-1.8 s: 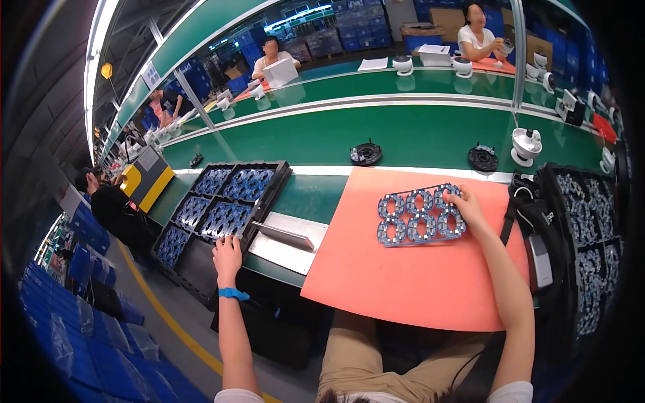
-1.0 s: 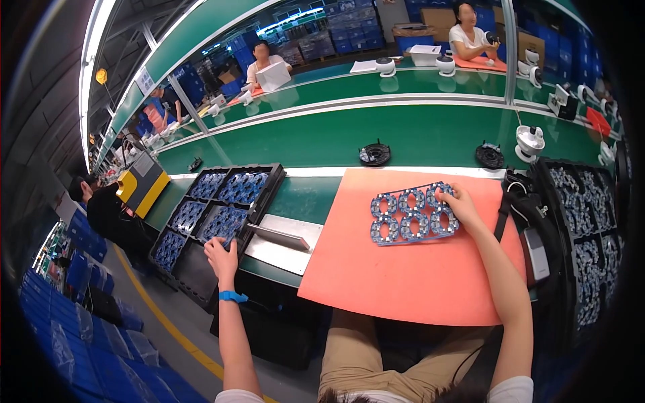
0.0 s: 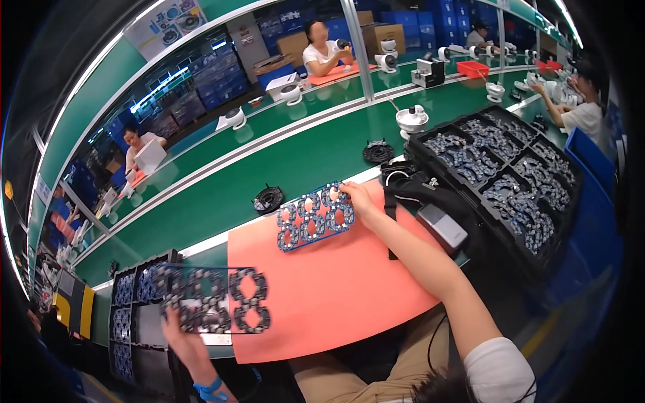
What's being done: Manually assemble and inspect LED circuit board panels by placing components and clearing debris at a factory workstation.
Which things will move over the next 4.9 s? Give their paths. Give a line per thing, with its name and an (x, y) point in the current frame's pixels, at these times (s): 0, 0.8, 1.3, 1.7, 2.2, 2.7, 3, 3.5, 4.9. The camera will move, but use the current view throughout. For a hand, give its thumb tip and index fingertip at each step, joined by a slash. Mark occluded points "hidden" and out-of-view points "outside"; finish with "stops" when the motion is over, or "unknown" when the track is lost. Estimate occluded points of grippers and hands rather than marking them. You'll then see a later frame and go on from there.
blue six-ring circuit board panel: (315, 216) (297, 216) (262, 243) (262, 243) (262, 243) (262, 243) (252, 249) (248, 259) (248, 259)
blue six-ring circuit board panel: (214, 299) (335, 286) (334, 279) (336, 278) (345, 272) (356, 286) (350, 265) (332, 271) (339, 273)
left hand: (166, 311)/(168, 304) (311, 249)/(321, 250) (299, 243)/(316, 243) (290, 237)/(323, 238) (289, 252)/(290, 244) (314, 261)/(311, 241) (297, 261)/(288, 245) (283, 240)/(301, 229) (288, 241)/(312, 238)
right hand: (340, 185)/(334, 191) (331, 198)/(327, 199) (332, 201)/(330, 202) (323, 233)/(322, 229) (336, 218)/(337, 217) (332, 248)/(328, 244) (332, 226)/(328, 222) (304, 238)/(295, 228) (304, 257)/(300, 250)

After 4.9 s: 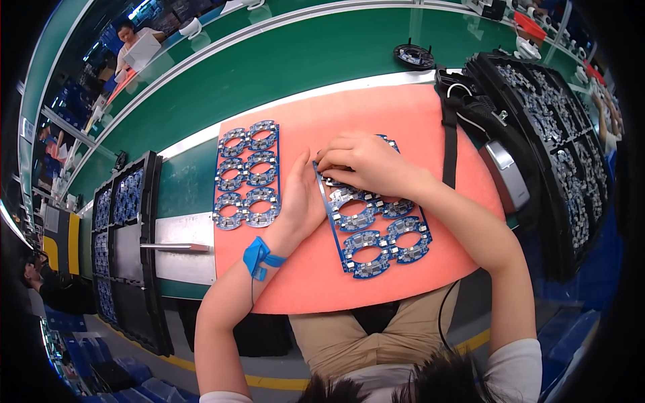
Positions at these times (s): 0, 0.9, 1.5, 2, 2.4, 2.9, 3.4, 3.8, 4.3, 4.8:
blue six-ring circuit board panel: (374, 206) (371, 207) (371, 207) (370, 206) (371, 207) (370, 207) (362, 199) stops
left hand: (307, 149)/(342, 148) (305, 147)/(344, 149) (310, 152)/(343, 150) (310, 151)/(343, 150) (312, 151)/(346, 149) (309, 149)/(343, 149) (324, 161)/(341, 150) (303, 145)/(344, 147) (304, 146)/(343, 145) unknown
right hand: (329, 176)/(324, 165) (343, 159)/(338, 146) (354, 157)/(357, 146) (352, 163)/(351, 153) (358, 161)/(357, 152) (362, 141)/(361, 136) (364, 145)/(359, 136) (365, 155)/(361, 144) (346, 149)/(344, 138) (353, 146)/(348, 135)

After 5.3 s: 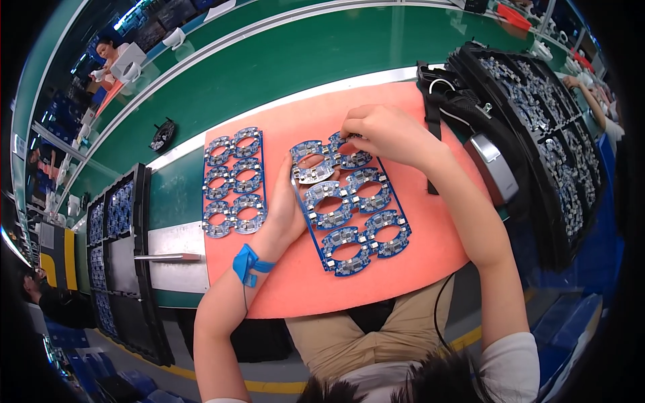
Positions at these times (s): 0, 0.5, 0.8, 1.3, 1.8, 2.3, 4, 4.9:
blue six-ring circuit board panel: (350, 200) (349, 201) (349, 199) (347, 194) (315, 194) (315, 212) (315, 222) (316, 222)
left hand: (286, 154)/(322, 153) (281, 154)/(322, 148) (283, 154)/(320, 148) (307, 161)/(325, 156) (314, 170)/(332, 163) (311, 174)/(325, 161) unknown
right hand: (354, 142)/(352, 135) (315, 155)/(312, 143) (335, 138)/(338, 132) (333, 124)/(332, 128) (329, 126)/(325, 115) (328, 167)/(317, 161) (337, 154)/(330, 148) (338, 163)/(333, 156)

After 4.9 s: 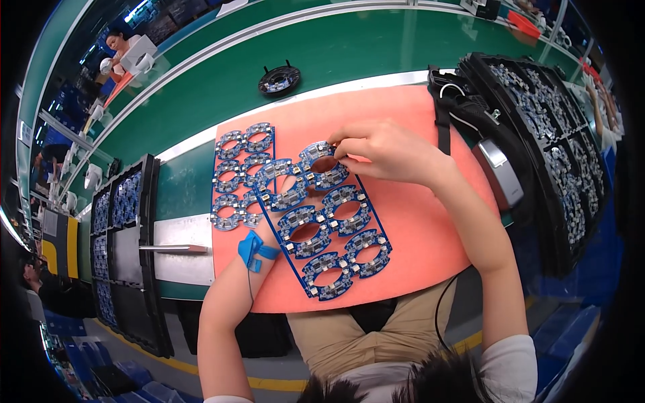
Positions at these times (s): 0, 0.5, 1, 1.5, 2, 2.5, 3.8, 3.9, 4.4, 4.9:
blue six-ring circuit board panel: (326, 219) (324, 219) (335, 188) (353, 166) (350, 174) (356, 171) stops
right hand: (349, 161)/(345, 154) (337, 161)/(332, 152) (346, 115)/(341, 115) (358, 157)/(357, 153) (354, 162)/(354, 154) (341, 163)/(343, 157) (339, 175)/(332, 164) (337, 175)/(332, 164) (348, 165)/(346, 157) (353, 180)/(348, 171)

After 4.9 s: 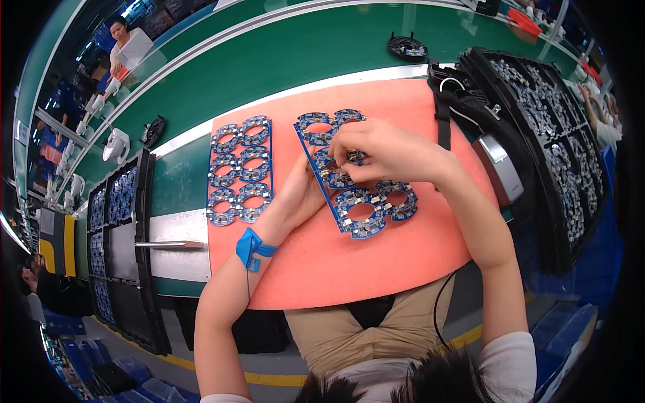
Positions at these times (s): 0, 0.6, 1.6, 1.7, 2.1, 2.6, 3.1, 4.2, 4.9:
blue six-ring circuit board panel: (356, 167) (353, 170) (339, 153) (339, 153) (341, 156) (343, 155) (344, 154) (334, 147) (322, 143)
left hand: (312, 142)/(343, 140) (304, 140)/(342, 149) (295, 136)/(320, 127) (294, 137)/(319, 129) (301, 135)/(329, 129) (320, 155)/(328, 140) (325, 159)/(331, 142) (314, 172)/(325, 137) (299, 163)/(317, 140)
right hand: (352, 173)/(347, 164) (354, 111)/(358, 109) (354, 147)/(346, 139) (355, 147)/(346, 139) (362, 150)/(356, 142) (360, 149)/(360, 142) (355, 150)/(348, 144) (371, 122)/(366, 117) (365, 137)/(362, 127)

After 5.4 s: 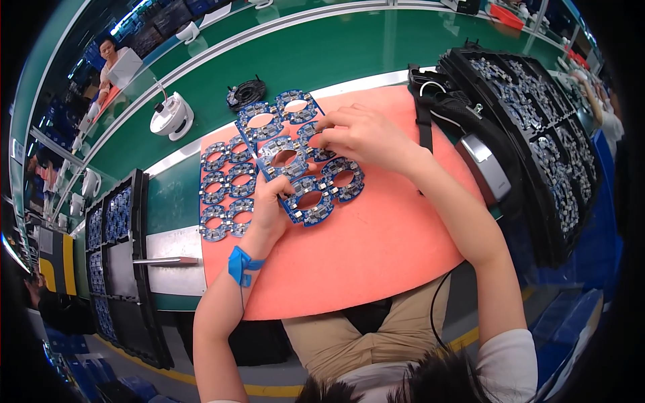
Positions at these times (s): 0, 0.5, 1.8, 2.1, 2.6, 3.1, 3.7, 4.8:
blue six-ring circuit board panel: (300, 154) (294, 143) (292, 143) (291, 144) (284, 141) (284, 140) (287, 136) (288, 132)
left hand: (288, 188)/(296, 151) (290, 184)/(282, 142) (291, 188)/(282, 142) (293, 184)/(276, 140) (287, 180)/(266, 139) (296, 175)/(274, 138) (317, 193)/(273, 132) (321, 197)/(276, 131)
right hand: (334, 147)/(322, 142) (330, 146)/(318, 136) (323, 146)/(312, 136) (321, 147)/(317, 141) (337, 157)/(332, 150) (334, 159)/(330, 153) (324, 165)/(321, 157) (307, 186)/(297, 179)

